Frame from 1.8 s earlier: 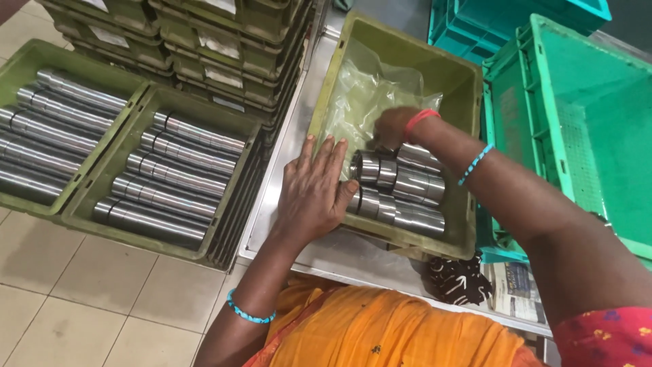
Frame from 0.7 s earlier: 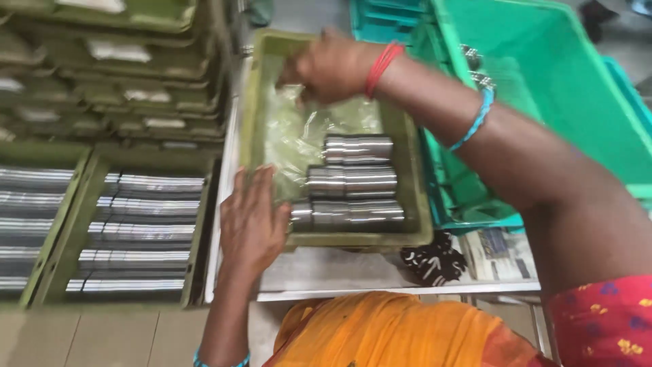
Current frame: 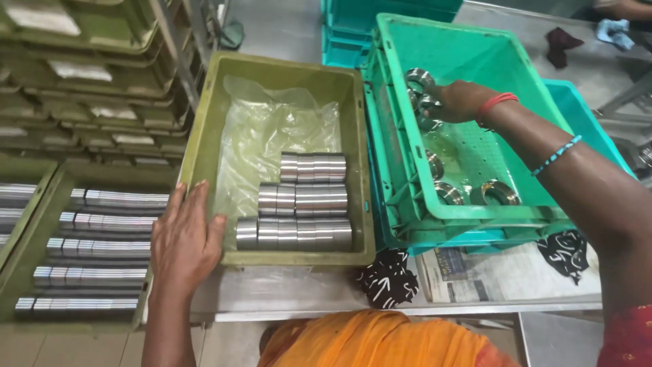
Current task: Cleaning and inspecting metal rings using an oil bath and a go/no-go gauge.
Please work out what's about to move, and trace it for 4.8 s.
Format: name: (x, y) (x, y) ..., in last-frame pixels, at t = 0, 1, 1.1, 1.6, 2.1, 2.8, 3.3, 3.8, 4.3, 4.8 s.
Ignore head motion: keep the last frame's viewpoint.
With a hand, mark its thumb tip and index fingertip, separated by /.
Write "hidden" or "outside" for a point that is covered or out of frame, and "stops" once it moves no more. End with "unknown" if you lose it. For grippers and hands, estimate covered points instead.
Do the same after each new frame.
bunch of steel rings: (423, 97) (436, 116) (475, 98) (621, 100) (440, 151) (258, 202) (254, 200) (250, 197) stops
left hand: (220, 215)/(200, 183) (208, 215)/(188, 187) (207, 216)/(188, 187) (227, 216)/(209, 184) (228, 211)/(207, 182) (219, 209)/(194, 174) (189, 211)/(170, 173) (202, 206)/(179, 172) (208, 202)/(184, 167) (218, 209)/(198, 172)
right hand: (427, 117)/(427, 97) (451, 125)/(443, 105) (481, 112)/(473, 90) (625, 93)/(638, 88) unknown

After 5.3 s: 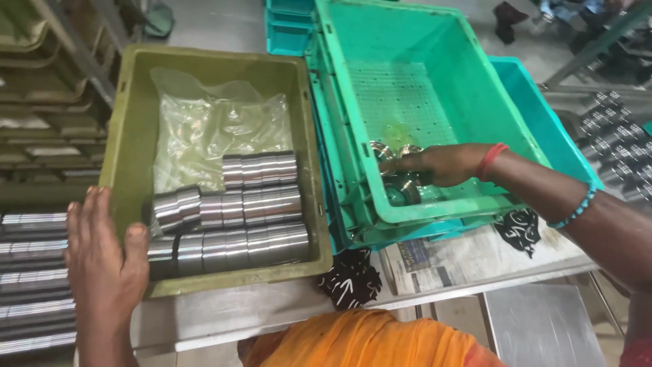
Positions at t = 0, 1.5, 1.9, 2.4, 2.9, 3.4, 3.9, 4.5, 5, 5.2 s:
small bunch of steel rings: (403, 165) (396, 66) (135, 235) (146, 216) (140, 221) (150, 208) (156, 213) (170, 206) stops
left hand: (137, 226)/(103, 189) (81, 234)/(65, 197) (58, 235)/(51, 197) (54, 237)/(51, 199) (63, 237)/(59, 200) (61, 233)/(65, 196) (76, 231)/(78, 197) (90, 236)/(83, 198) (91, 217)/(79, 193) unknown
right hand: (415, 185)/(381, 165) (394, 97)/(383, 95) (150, 250)/(150, 226) (168, 214)/(136, 210) (170, 221)/(160, 226) (151, 219)/(145, 180) (159, 217)/(158, 184) (229, 162)/(240, 155) (373, 141)/(374, 101) (443, 146)/(430, 135)

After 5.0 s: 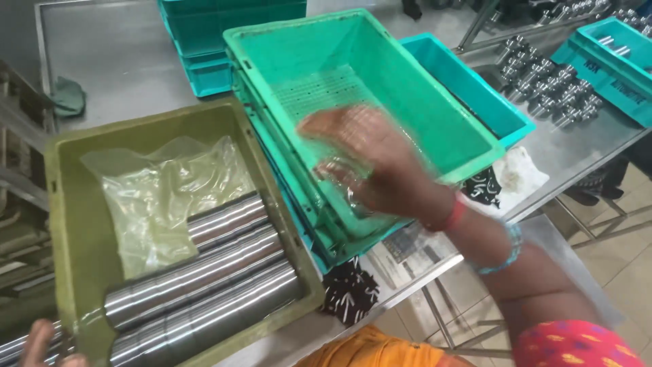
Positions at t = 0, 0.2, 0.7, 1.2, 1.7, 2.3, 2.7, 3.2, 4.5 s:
steel ring: hidden (373, 187) (371, 157) (389, 72) (159, 199) (154, 248) (173, 247) stops
black cloth with white pattern: (348, 292) (348, 292) (348, 292) (348, 292) (348, 292) (348, 292) (348, 292) (344, 284) (248, 344)
right hand: (308, 180)/(295, 144) (382, 151)/(366, 144) (394, 181)/(376, 168) (417, 58)/(410, 74) (194, 210)/(194, 190) (167, 260)/(158, 257) (339, 265)/(329, 256) (344, 285)/(339, 275) (242, 316)/(201, 278)

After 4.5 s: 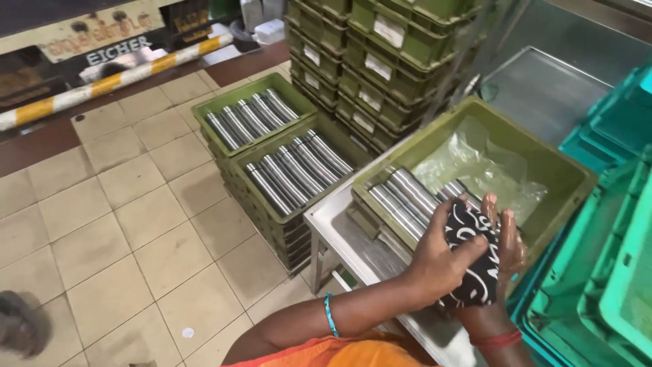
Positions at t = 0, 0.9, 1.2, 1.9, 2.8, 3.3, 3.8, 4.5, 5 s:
black cloth with white pattern: (472, 253) (459, 297) (392, 351) outside outside stops
left hand: (474, 230)/(461, 203) (470, 311)/(475, 284) (436, 354)/(461, 346) outside unknown
right hand: (466, 249)/(478, 207) (509, 291)/(491, 300) (509, 328)/(539, 313) outside outside outside unknown

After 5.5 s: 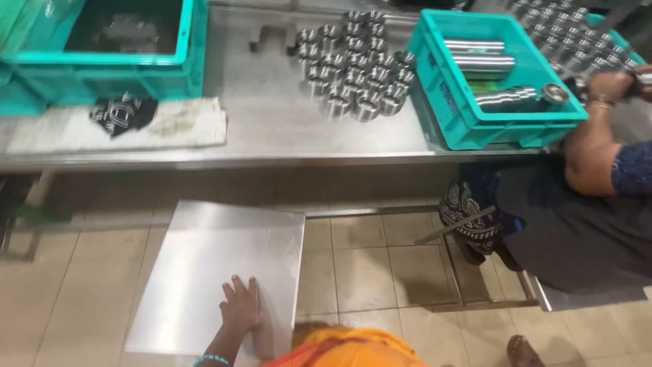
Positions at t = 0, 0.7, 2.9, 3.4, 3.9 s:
left hand: (257, 312)/(251, 279) (231, 358)/(218, 351) unknown
right hand: (449, 353)/(448, 345) (411, 172)/(406, 159) (399, 171)/(406, 162) (423, 166)/(421, 154) (298, 149)/(298, 127)

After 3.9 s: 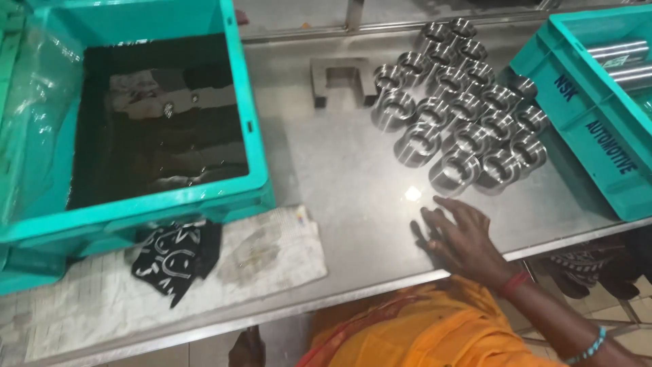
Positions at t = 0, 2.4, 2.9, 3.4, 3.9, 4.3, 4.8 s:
U-shaped metal gauge: (342, 79) (342, 79) (342, 79) (342, 79) (343, 78) (338, 102) (339, 120)
steel ring: (393, 109) (393, 109) (393, 109) (384, 113) (387, 125) (382, 150) (357, 168)
right hand: (431, 245)/(426, 213) (397, 227)/(396, 192) (375, 101)/(375, 77) (380, 130)/(388, 112) (387, 141)/(391, 131) (388, 170)/(389, 159) (354, 187)/(356, 180)

